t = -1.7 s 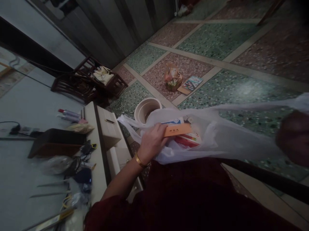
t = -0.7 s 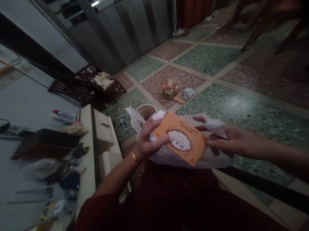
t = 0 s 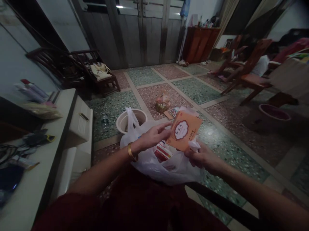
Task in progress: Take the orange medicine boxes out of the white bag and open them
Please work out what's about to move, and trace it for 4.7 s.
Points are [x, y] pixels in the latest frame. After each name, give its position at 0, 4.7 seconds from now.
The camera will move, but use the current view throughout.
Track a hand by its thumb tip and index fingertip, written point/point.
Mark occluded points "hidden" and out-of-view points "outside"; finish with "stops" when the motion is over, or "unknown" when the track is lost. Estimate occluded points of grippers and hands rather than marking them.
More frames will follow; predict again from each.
left hand: [173, 131]/[175, 123] [154, 118]/[153, 119]

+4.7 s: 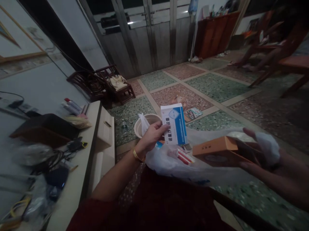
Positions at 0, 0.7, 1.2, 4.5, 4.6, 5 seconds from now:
white plastic bag: hidden [177, 164] [187, 166] hidden [194, 160] [192, 165]
orange medicine box: hidden [217, 170] [221, 176] hidden [219, 163] [220, 167]
orange medicine box: hidden hidden hidden [166, 129] [166, 129] [174, 139]
blue and white medicine box: [174, 124] [192, 138] [193, 143] hidden hidden hidden
left hand: [172, 125]/[170, 126] [179, 142]/[188, 135] [185, 143]/[187, 132] [158, 135]/[161, 132] [160, 137]/[162, 132] [160, 151]/[167, 154]

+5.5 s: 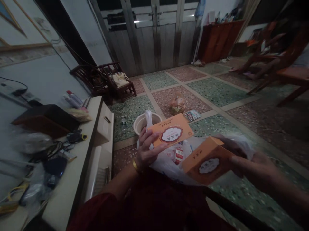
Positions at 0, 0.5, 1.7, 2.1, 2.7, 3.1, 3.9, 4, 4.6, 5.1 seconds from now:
white plastic bag: [176, 153] [165, 148] hidden hidden hidden [185, 163] [181, 164] stops
orange medicine box: [212, 158] [210, 154] [135, 126] [88, 162] [162, 123] [193, 133] [190, 146] stops
orange medicine box: [171, 133] [197, 144] [126, 131] [79, 165] [154, 129] [183, 134] [187, 147] stops
left hand: [157, 145]/[165, 147] [195, 171]/[204, 162] [126, 133]/[128, 128] [82, 165]/[83, 159] [151, 131]/[151, 125] [184, 134]/[185, 130] [179, 143]/[178, 140] stops

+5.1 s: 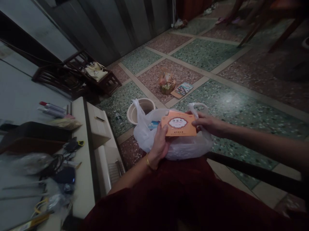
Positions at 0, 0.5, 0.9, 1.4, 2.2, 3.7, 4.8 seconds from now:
white plastic bag: [175, 142] [175, 142] [174, 141] [177, 144] [179, 141] [164, 127] [159, 127]
orange medicine box: [180, 122] [179, 122] [193, 122] [192, 126] [187, 123] [182, 133] [178, 130]
orange medicine box: [178, 124] [178, 124] [175, 122] [179, 128] [162, 122] [177, 148] [175, 143]
left hand: [168, 124]/[168, 120] [168, 124]/[167, 119] [167, 123]/[165, 119] [183, 144]/[175, 119] [161, 134]/[152, 116] [184, 161]/[168, 128] [181, 150]/[170, 133]
right hand: [191, 125]/[185, 116] [190, 123]/[184, 115] [190, 117]/[185, 113] [189, 121]/[185, 117] [193, 117]/[187, 113] [192, 141]/[181, 128] [188, 159]/[177, 137]

